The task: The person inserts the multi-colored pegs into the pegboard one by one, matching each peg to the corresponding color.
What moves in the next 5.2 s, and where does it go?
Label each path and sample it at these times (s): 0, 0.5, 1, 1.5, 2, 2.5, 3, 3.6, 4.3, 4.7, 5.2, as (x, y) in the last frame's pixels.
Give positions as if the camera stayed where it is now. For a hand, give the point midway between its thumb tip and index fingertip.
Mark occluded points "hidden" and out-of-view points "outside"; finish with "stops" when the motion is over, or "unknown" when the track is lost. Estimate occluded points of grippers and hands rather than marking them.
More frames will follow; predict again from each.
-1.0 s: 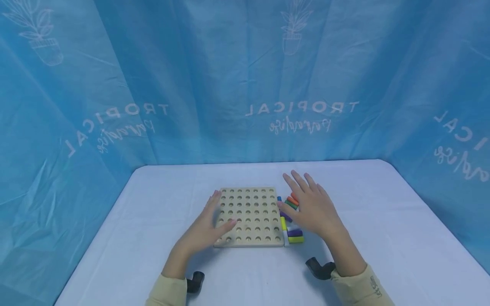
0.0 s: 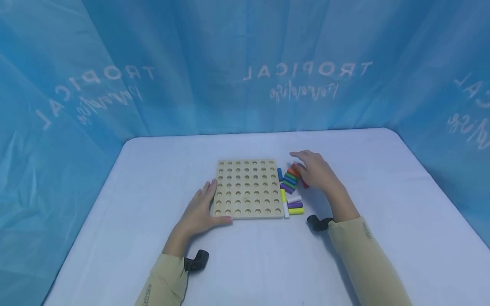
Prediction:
orange peg: (294, 168) (295, 166) (292, 158) (275, 154) (264, 155) stops
right hand: (294, 160) (294, 168) (290, 160) (273, 156) (263, 157) (262, 159) (263, 158) (290, 160) (290, 169) stops

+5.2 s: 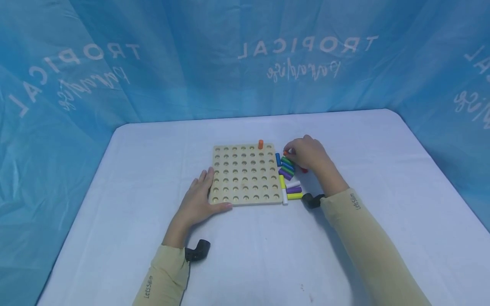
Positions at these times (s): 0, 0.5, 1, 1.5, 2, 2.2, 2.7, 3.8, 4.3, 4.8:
orange peg: (289, 155) (288, 147) (288, 140) (287, 139) (286, 138) (283, 137) (276, 136) (271, 140) stops
right hand: (287, 155) (288, 148) (287, 143) (286, 139) (285, 137) (283, 137) (277, 137) (273, 141) stops

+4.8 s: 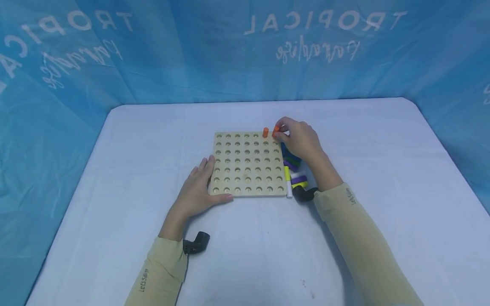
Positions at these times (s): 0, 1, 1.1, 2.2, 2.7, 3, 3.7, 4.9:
green peg: (292, 151) (292, 151) (292, 151) (294, 149) (293, 146) (293, 141) (291, 131) (284, 127)
right hand: (277, 134) (289, 128) (291, 131) (294, 149) (294, 148) (295, 143) (292, 133) (285, 128)

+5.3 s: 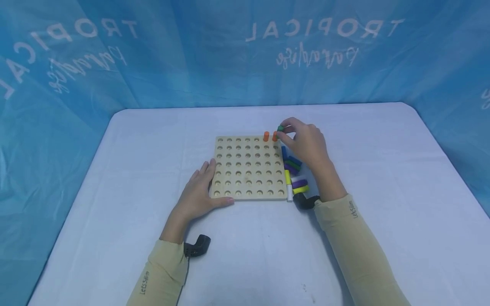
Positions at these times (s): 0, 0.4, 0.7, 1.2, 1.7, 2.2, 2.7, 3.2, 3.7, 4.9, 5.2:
green peg: (280, 130) (276, 131) (273, 130) (266, 132) (266, 136) (267, 138) (268, 139) (267, 140) (266, 143) stops
right hand: (280, 131) (278, 132) (274, 131) (266, 132) (267, 137) (268, 140) (269, 142) (268, 144) (268, 146) (292, 132) (294, 140)

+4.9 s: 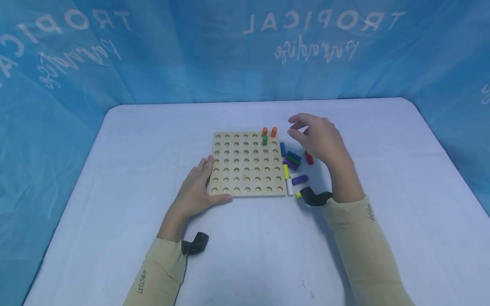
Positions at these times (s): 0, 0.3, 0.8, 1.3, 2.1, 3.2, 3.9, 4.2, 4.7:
green peg: (292, 160) (292, 160) (292, 160) (292, 160) (292, 157) (293, 155) (290, 146) (289, 139) (286, 135)
right hand: (291, 129) (292, 136) (293, 152) (293, 159) (294, 158) (293, 159) (291, 148) (289, 142) (286, 137)

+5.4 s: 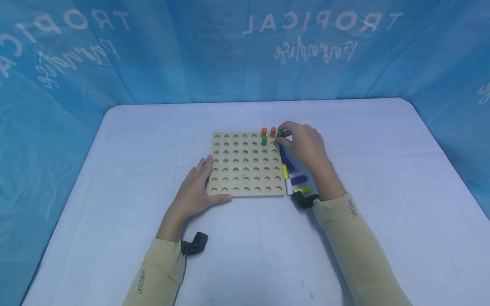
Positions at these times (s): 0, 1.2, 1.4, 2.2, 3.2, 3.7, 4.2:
right hand: (279, 137) (274, 142) (274, 142) (284, 139) (284, 149) (284, 149) (286, 145)

